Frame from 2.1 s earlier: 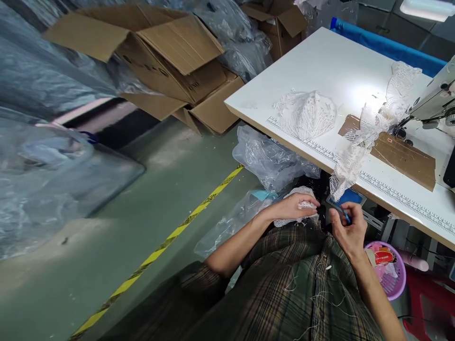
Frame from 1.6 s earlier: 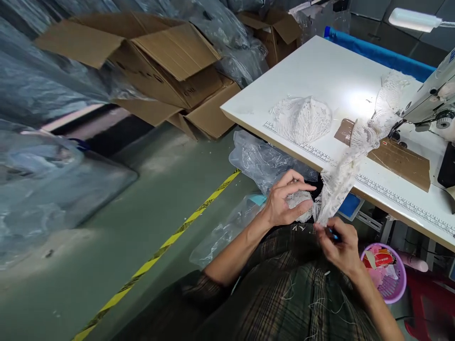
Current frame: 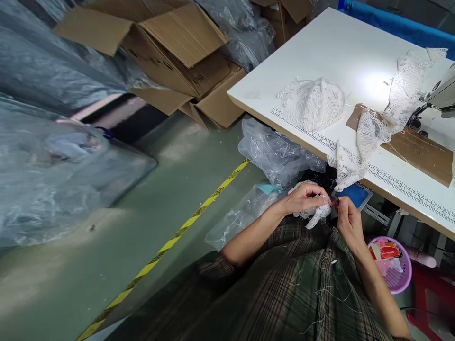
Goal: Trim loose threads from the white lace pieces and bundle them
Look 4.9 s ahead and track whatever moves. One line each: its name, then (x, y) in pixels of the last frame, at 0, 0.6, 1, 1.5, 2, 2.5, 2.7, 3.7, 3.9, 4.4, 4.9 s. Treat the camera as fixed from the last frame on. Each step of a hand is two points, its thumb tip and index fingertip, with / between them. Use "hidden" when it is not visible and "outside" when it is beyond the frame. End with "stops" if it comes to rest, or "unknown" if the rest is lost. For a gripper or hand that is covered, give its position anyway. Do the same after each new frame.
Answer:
blue thread snips: hidden (362, 200) (336, 200) (342, 207) (331, 207) (345, 202) (367, 205) (345, 215) (345, 220) (336, 202) (333, 204)
small stack of white lace pieces: (310, 201) (305, 199) (306, 208) (309, 205) (308, 202) (305, 197) (297, 192) (306, 199) (305, 197) (307, 202) (308, 201)
chain of sewn white lace pieces: (373, 129) (373, 129) (373, 129) (373, 129) (373, 129) (373, 129) (373, 129) (376, 138) stops
left hand: (333, 201)/(329, 207) (306, 203)/(307, 186) (323, 221)/(329, 204) (323, 210)/(320, 209) (319, 208)/(317, 198) (316, 194)/(317, 182) (341, 193)/(333, 187) (331, 212)/(333, 200) (341, 213)/(331, 208) (334, 210)/(330, 207) (333, 210)/(328, 209)
right hand: (335, 199)/(330, 209) (350, 200)/(347, 202) (326, 198)/(325, 200) (329, 207)/(325, 210) (318, 207)/(318, 207) (338, 194)/(334, 195) (359, 197)/(350, 198) (330, 213)/(331, 223) (330, 215)/(329, 221) (338, 200)/(333, 211) (334, 204)/(330, 215)

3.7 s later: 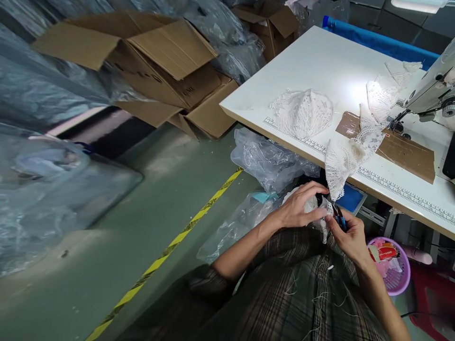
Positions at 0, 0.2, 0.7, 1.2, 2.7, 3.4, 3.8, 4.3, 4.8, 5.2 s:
blue thread snips: (340, 217) (341, 222) (331, 205) (328, 207) (344, 247) (340, 208) (347, 210) (348, 205) (330, 196) (329, 207)
chain of sewn white lace pieces: (364, 142) (363, 142) (365, 141) (365, 139) (372, 139) (371, 135) stops
left hand: (327, 215)/(328, 203) (336, 215)/(327, 212) (329, 213)/(326, 211) (328, 213)/(323, 212) (346, 217)/(339, 220) (334, 209)/(333, 212) (334, 208)/(333, 210) (310, 203)/(307, 193) (315, 213)/(313, 211) (316, 215)/(311, 214)
right hand: (325, 216)/(327, 227) (326, 219)/(325, 224) (332, 203)/(328, 215) (329, 207)/(326, 218) (337, 240)/(337, 237) (342, 206)/(332, 215) (338, 208)/(334, 211) (339, 203)/(339, 211) (316, 196)/(318, 197) (310, 211)/(312, 211)

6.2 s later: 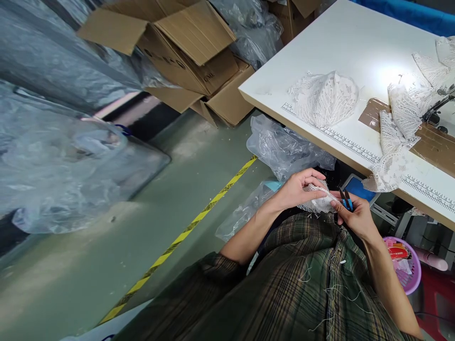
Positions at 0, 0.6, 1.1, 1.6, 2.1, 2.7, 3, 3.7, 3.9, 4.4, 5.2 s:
blue thread snips: (346, 200) (338, 199) (384, 228) (350, 211) (358, 217) (346, 200) (345, 203) (374, 194) (372, 227) (359, 233) (349, 206)
small stack of white lace pieces: (318, 199) (313, 197) (313, 191) (319, 196) (317, 196) (320, 199) (319, 199) (313, 193) (321, 198) (324, 203) (323, 202)
chain of sewn white lace pieces: (400, 125) (400, 125) (400, 133) (388, 128) (390, 129) (390, 125) (389, 126) (387, 128) (384, 145) (381, 140) (390, 128)
left hand: (329, 196)/(325, 182) (325, 186)/(324, 178) (358, 198)/(352, 198) (319, 210)/(322, 215) (348, 206)/(352, 201) (345, 205)/(339, 205) (345, 205)/(338, 206) (353, 202)/(352, 204) (342, 194)/(342, 190) (348, 216)/(340, 211) (345, 207)/(342, 210)
right hand: (325, 203)/(326, 199) (332, 195)/(329, 194) (371, 213)/(363, 209) (336, 206)/(332, 210) (346, 213)/(339, 211) (349, 197)/(341, 210) (349, 203)/(343, 216) (362, 183)/(362, 192) (356, 209)/(351, 214) (344, 221)/(337, 222) (352, 201)/(343, 214)

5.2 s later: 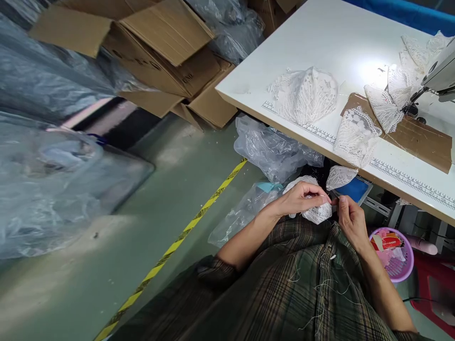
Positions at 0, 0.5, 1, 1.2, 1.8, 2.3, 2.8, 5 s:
blue thread snips: (336, 201) (339, 201) (353, 196) (344, 198) (334, 201) (335, 201) (334, 201) (345, 208)
small stack of white lace pieces: (309, 199) (307, 199) (306, 194) (306, 193) (303, 198) (309, 200) (306, 200) (307, 95)
left hand: (331, 202)/(330, 205) (330, 202)/(327, 206) (302, 200)/(304, 184) (306, 200)/(306, 187) (321, 212)/(320, 211) (321, 206)/(315, 204) (315, 199)/(310, 196) (305, 68)/(291, 50)
right hand: (339, 196)/(332, 209) (328, 199)/(327, 204) (340, 198)/(341, 196) (334, 198)/(336, 200) (320, 204)/(324, 208) (319, 202)/(322, 201) (318, 200)/(323, 207) (341, 204)/(339, 212)

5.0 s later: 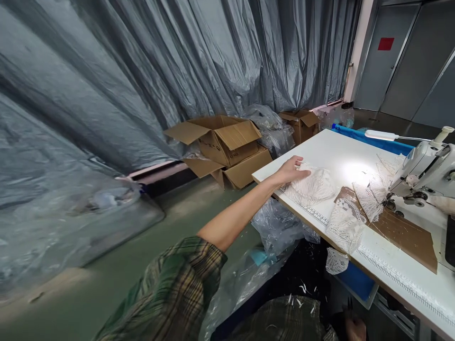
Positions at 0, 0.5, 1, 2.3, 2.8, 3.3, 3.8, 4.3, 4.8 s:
blue thread snips: (350, 307) (365, 300) (360, 209) (342, 194) (339, 185) (340, 184) (340, 183) (330, 219) (335, 186)
left hand: (312, 172)/(304, 161) (319, 189)/(319, 175) (318, 186)/(324, 179) (319, 186)/(324, 177) (327, 198)/(335, 190) (323, 198)/(335, 188) (331, 189)/(330, 193) (326, 189)/(329, 188) (326, 185)/(325, 188)
right hand: (345, 301)/(343, 314) (355, 284)/(351, 282) (351, 207)/(349, 198) (332, 196)/(336, 202) (327, 186)/(332, 189) unknown

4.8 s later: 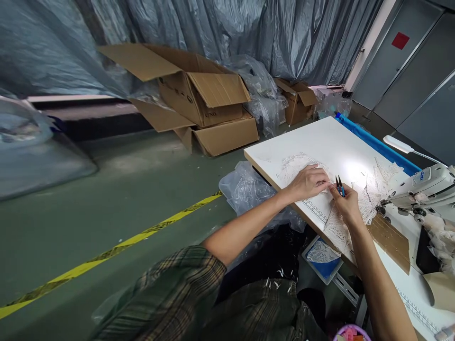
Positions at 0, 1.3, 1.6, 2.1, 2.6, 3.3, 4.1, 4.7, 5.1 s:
blue thread snips: (341, 187) (342, 191) (346, 195) (361, 201) (354, 195) (343, 193) (358, 287) (344, 314) (352, 307)
left hand: (330, 182)/(327, 185) (327, 177)/(323, 182) (327, 178)/(323, 182) (330, 195)/(333, 187) (329, 188)/(331, 188) (331, 186)/(330, 187) (319, 166)/(324, 161) (334, 194)/(329, 200) (299, 239)/(291, 227)
right hand: (328, 183)/(330, 189) (331, 190)/(332, 187) (335, 195)/(338, 202) (350, 200)/(351, 207) (337, 195)/(343, 197) (329, 188)/(333, 194) (340, 284)/(334, 295) (328, 307)/(310, 299) (340, 302)/(333, 292)

